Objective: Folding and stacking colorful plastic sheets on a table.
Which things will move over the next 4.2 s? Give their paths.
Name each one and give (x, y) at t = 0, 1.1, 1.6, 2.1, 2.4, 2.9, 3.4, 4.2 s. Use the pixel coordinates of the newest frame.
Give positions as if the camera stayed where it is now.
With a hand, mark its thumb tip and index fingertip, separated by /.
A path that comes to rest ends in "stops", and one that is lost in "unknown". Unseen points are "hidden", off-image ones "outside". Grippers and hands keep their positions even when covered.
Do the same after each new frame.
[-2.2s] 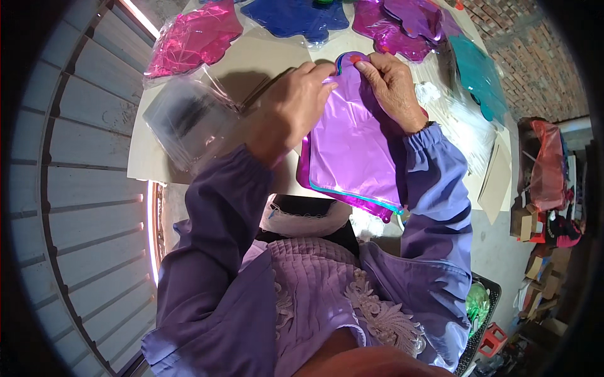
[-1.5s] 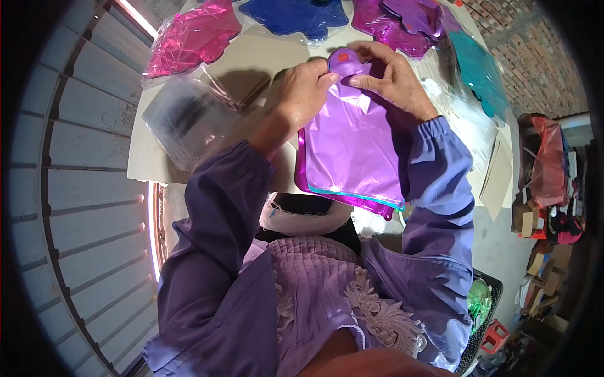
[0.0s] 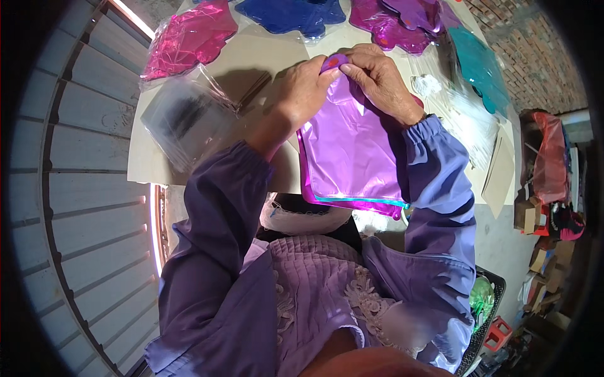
stack of purple, teal and pink foil sheets: (349, 139) (348, 88) (393, 82) (343, 104) (344, 112) (345, 109) (341, 103) (339, 109)
left hand: (340, 69)/(329, 66) (269, 37)/(272, 29) outside (280, 68)/(280, 65) (280, 73)/(277, 69) (290, 86)/(282, 74) (285, 82)/(280, 71) (280, 80)/(277, 74)
right hand: (345, 69)/(341, 62) (401, 114)/(399, 103) (455, 104)/(437, 77) (406, 122)/(404, 114) (406, 125)/(405, 110) (405, 116)/(405, 102) (410, 129)/(410, 86) (411, 128)/(408, 101)

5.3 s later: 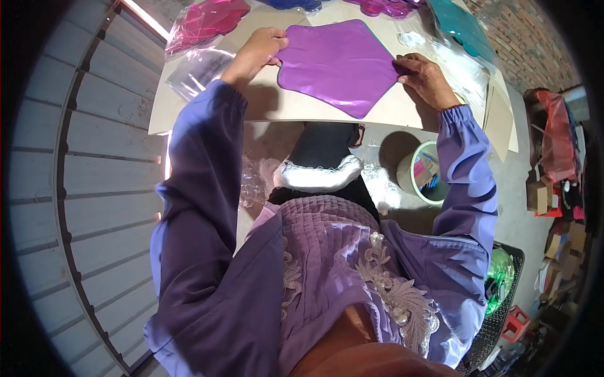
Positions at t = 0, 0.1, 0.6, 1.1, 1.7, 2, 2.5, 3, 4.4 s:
left hand: (288, 39)/(290, 41) (287, 36)/(290, 40) (291, 57)/(293, 43) (279, 65)/(289, 40) (277, 62)/(287, 40) (278, 65)/(285, 43) (276, 65)/(283, 45) (275, 63)/(283, 43) (283, 61)/(287, 41)
right hand: (401, 80)/(396, 61) (404, 80)/(396, 62) (404, 80)/(396, 62) (406, 79)/(399, 62) (401, 77)/(402, 61) (403, 80)/(403, 64) (403, 76)/(401, 64) (408, 75)/(405, 65) (388, 65)/(388, 38)

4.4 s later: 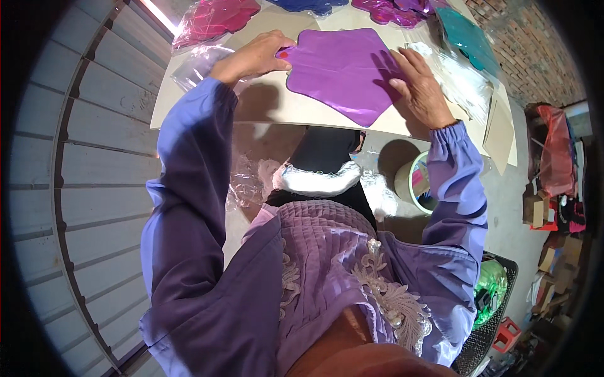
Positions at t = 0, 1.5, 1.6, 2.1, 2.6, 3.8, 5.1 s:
stack of purple, teal and pink foil sheets: (342, 74) (352, 76) (352, 72) (352, 72) (358, 78) (360, 73) (358, 80)
left hand: (290, 67)/(296, 47) (315, 46)/(311, 51) (316, 47)/(313, 51) (304, 47)/(300, 43) (315, 53)/(313, 52) (314, 51)/(313, 56) (305, 78)/(310, 52)
right hand: (394, 80)/(397, 52) (383, 87)/(383, 57) (385, 87)/(385, 56) (404, 60)/(403, 47) (406, 59)/(402, 67) (416, 72)/(415, 76) (415, 78)/(412, 80)

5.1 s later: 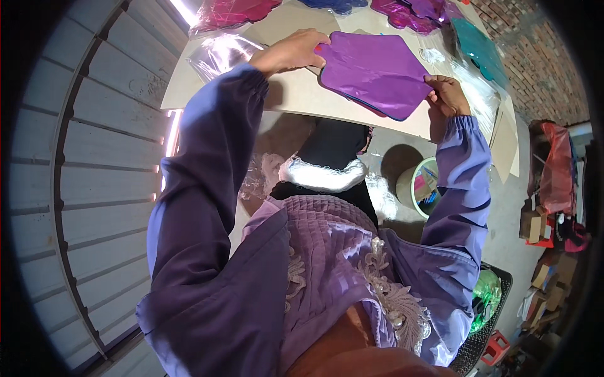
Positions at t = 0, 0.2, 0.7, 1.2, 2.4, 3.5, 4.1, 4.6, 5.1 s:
stack of purple, teal and pink foil sheets: (373, 73) (373, 71) (376, 72) (377, 71) (381, 53) (381, 54) (390, 56) (381, 54) (381, 56)
left hand: (322, 64)/(329, 42) (323, 61)/(334, 35) (322, 63)/(349, 55) (329, 69)/(345, 68) (346, 49)/(341, 48) (341, 52)/(330, 52) (360, 46)/(375, 30) (405, 79)/(412, 60) (398, 79)/(406, 61)
right hand: (427, 77)/(424, 78) (427, 76)/(424, 77) (428, 77)/(424, 78) (434, 78)/(432, 78) (425, 79)/(431, 86) (425, 84)/(430, 88) (425, 84)/(430, 87) (424, 87)/(429, 88) (445, 98)/(443, 96)

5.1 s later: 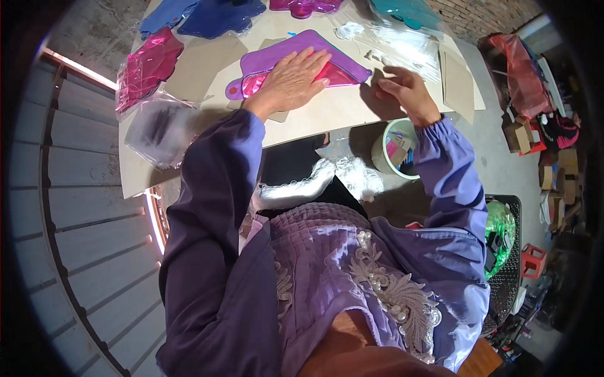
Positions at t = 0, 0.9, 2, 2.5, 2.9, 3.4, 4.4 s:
left hand: (328, 81)/(328, 56) (337, 89)/(327, 56) (331, 93)/(329, 67) (323, 69)/(311, 48) (316, 67)/(307, 49) (317, 67)/(310, 49) (298, 69)/(288, 45)
right hand: (384, 80)/(381, 77) (343, 32)/(339, 46) (328, 43)/(328, 40) (325, 36)/(326, 35) (347, 64)/(353, 63) (349, 79)/(352, 78) (307, 108)/(308, 57)

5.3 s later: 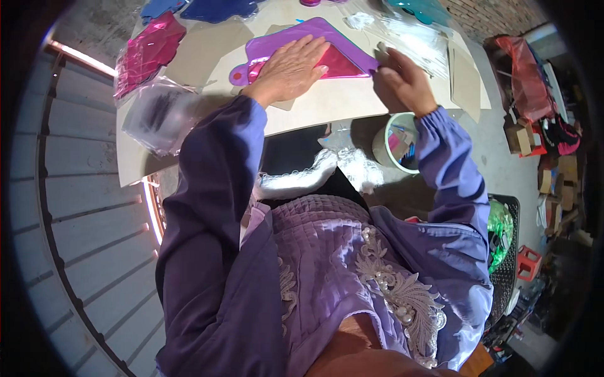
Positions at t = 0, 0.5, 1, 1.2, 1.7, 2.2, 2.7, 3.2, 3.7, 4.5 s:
stack of purple, teal and pink foil sheets: (306, 53) (310, 53) (304, 54) (305, 55) (304, 56) (304, 59) (297, 65) (296, 65) (288, 65) (295, 65)
right hand: (382, 71)/(384, 49) (386, 59)/(357, 72) (350, 20)/(343, 33) (343, 22)/(341, 31) (329, 23)/(331, 21) (339, 32)/(339, 33) (342, 56)/(335, 50) (343, 62)/(332, 53) (340, 64)/(332, 54) (338, 69)/(334, 57)

